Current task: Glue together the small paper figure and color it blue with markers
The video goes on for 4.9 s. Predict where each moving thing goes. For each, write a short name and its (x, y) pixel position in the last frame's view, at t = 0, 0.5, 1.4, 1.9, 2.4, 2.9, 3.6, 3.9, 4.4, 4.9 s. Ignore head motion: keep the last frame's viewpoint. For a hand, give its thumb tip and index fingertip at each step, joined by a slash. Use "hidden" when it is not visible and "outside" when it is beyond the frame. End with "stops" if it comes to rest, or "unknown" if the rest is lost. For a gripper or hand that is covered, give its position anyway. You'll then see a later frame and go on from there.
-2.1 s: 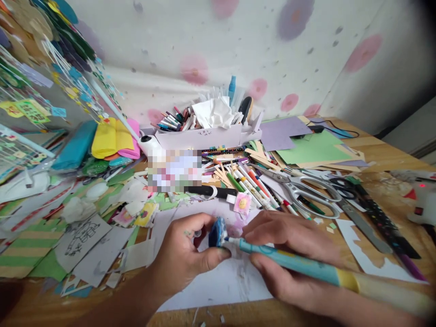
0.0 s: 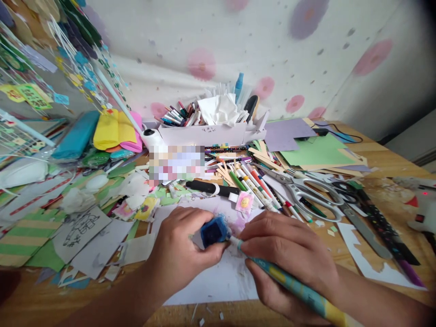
small blue and white paper figure: (215, 233) (215, 232) (220, 233) (220, 235) (221, 237) (220, 237) (220, 233) (218, 228) (239, 251) (229, 255)
light blue and yellow marker: (305, 294) (331, 283) (335, 292) (335, 295) (337, 294) (339, 293) (352, 282) (284, 244) (286, 222) (306, 211)
left hand: (211, 235)/(215, 225) (215, 238)/(216, 226) (225, 247)/(223, 228) (226, 249)/(224, 226) (229, 255)/(224, 228) (229, 255)/(225, 229) (235, 253)/(223, 231) (237, 242)/(213, 230) (232, 235)/(229, 241) (236, 241)/(233, 241)
right hand: (252, 258)/(241, 260) (258, 255)/(249, 254) (257, 261)/(251, 257) (259, 267)/(251, 264) (262, 267)/(252, 260) (261, 267)/(252, 260) (265, 259)/(260, 251) (236, 237)/(230, 214) (235, 230)/(240, 209) (264, 217)/(253, 212)

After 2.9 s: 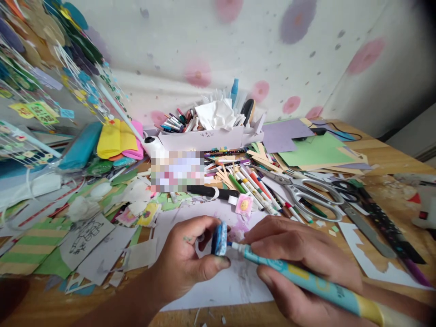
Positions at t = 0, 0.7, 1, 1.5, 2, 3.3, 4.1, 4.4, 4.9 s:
small blue and white paper figure: (219, 240) (219, 237) (217, 231) (237, 253) (228, 257) (231, 260) (233, 267) (231, 267) (232, 262)
light blue and yellow marker: (328, 292) (341, 281) (279, 246) (282, 224) (300, 212) (299, 228) (302, 231) (299, 229) (298, 224)
left hand: (229, 258)/(224, 232) (233, 255)/(223, 235) (235, 244)/(213, 233) (230, 238)/(228, 244) (234, 244)/(232, 243) (233, 252)/(233, 253) (236, 257)/(236, 257) (232, 259)/(234, 261) (232, 254)/(233, 254)
right hand: (257, 268)/(245, 262) (261, 260)/(254, 253) (234, 240)/(227, 217) (232, 232)/(238, 212) (260, 219)/(249, 215) (245, 243)/(258, 239) (249, 247)/(262, 244) (249, 247)/(261, 244) (245, 243)/(258, 244)

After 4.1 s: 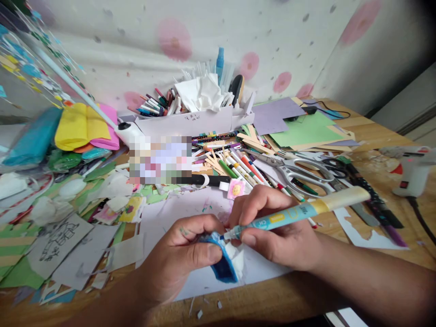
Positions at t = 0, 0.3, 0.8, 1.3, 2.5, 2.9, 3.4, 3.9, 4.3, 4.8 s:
small blue and white paper figure: (223, 259) (221, 259) (222, 253) (211, 229) stops
light blue and yellow marker: (298, 213) (296, 210) (294, 205) (271, 196) (267, 216) (266, 214) stops
left hand: (226, 248)/(227, 247) (221, 251)/(224, 251) (222, 245)/(223, 244) (214, 229)/(214, 231) (216, 229)/(220, 228) (217, 230)/(218, 229) stops
right hand: (239, 237)/(254, 230) (240, 237)/(253, 231) (236, 232)/(250, 230) (235, 210)/(233, 205) (233, 226)/(236, 232) (232, 221)/(238, 227) (233, 223)/(241, 229) (232, 219)/(240, 227) (231, 221)/(238, 228) (232, 221)/(237, 225)

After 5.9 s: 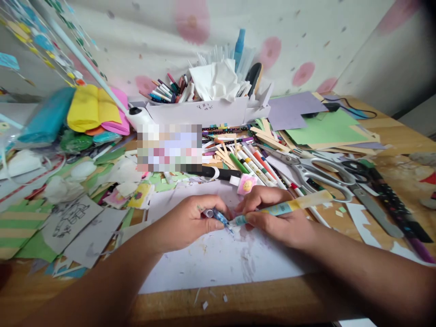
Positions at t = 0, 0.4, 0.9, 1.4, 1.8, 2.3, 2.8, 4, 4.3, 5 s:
small blue and white paper figure: (221, 219) (218, 220) (217, 221) (216, 218) (214, 220) (215, 221) (220, 214) (225, 220) (230, 227) (232, 231)
light blue and yellow marker: (281, 209) (281, 214) (278, 213) (277, 209) (274, 214) (275, 212) (283, 221) (308, 209) (316, 205) (319, 209)
left hand: (227, 225)/(228, 222) (222, 226)/(224, 223) (222, 230)/(224, 222) (224, 228)/(223, 227) (224, 229)/(222, 226) (225, 229)/(221, 227) (226, 219)/(223, 218) (233, 224)/(231, 223) (232, 228)/(236, 223) (234, 236)/(242, 233)
right hand: (245, 215)/(252, 222) (242, 219)/(248, 225) (242, 222)/(249, 228) (241, 217)/(248, 224) (240, 218)/(246, 227) (240, 217)/(247, 226) (234, 212)/(231, 200) unknown

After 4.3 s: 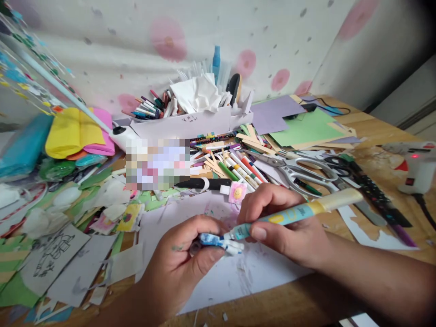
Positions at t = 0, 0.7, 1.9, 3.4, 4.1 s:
light blue and yellow marker: (294, 214) (300, 216) (314, 221) (317, 223) (315, 228)
left hand: (222, 244)/(226, 238) (226, 251)/(233, 248) (218, 240)/(222, 237) (219, 248)/(223, 239) (218, 246)/(222, 242)
right hand: (247, 233)/(257, 228) (250, 232)/(271, 238) (253, 235)/(272, 241) (254, 239)/(276, 244) (252, 245)/(275, 246)

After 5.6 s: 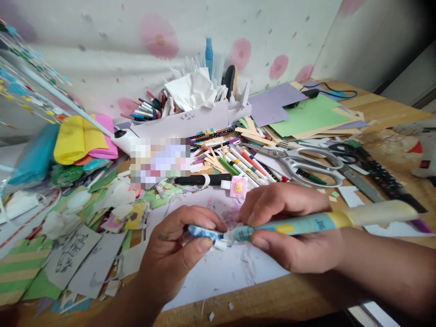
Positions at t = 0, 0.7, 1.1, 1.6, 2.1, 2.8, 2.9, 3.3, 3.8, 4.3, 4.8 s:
small blue and white paper figure: (207, 235) (209, 234) (208, 232) (204, 220) (203, 223) (203, 231) (204, 231) (201, 233) (201, 237) (200, 235) (200, 246)
light blue and yellow marker: (318, 223) (320, 223) (320, 221) (294, 220) (279, 249) (301, 227) (296, 229) (291, 229) (295, 238) (297, 242) (303, 247)
left hand: (208, 238)/(211, 230) (210, 235)/(213, 229) (208, 233)/(212, 229) (203, 220)/(207, 215) (214, 268)/(207, 196) (236, 247)/(209, 215) (237, 247)/(212, 217) (235, 249)/(212, 221) (233, 255)/(213, 225) (232, 254)/(213, 227) (229, 258)/(211, 226)
right hand: (251, 237)/(268, 241) (250, 238)/(268, 242) (248, 233)/(264, 238) (239, 218)/(225, 196) (219, 231)/(220, 226) (236, 242)/(243, 240) (234, 244)/(241, 242) (234, 245)/(242, 243) (234, 254)/(240, 250) (235, 256)/(239, 256) (237, 252)/(236, 252)

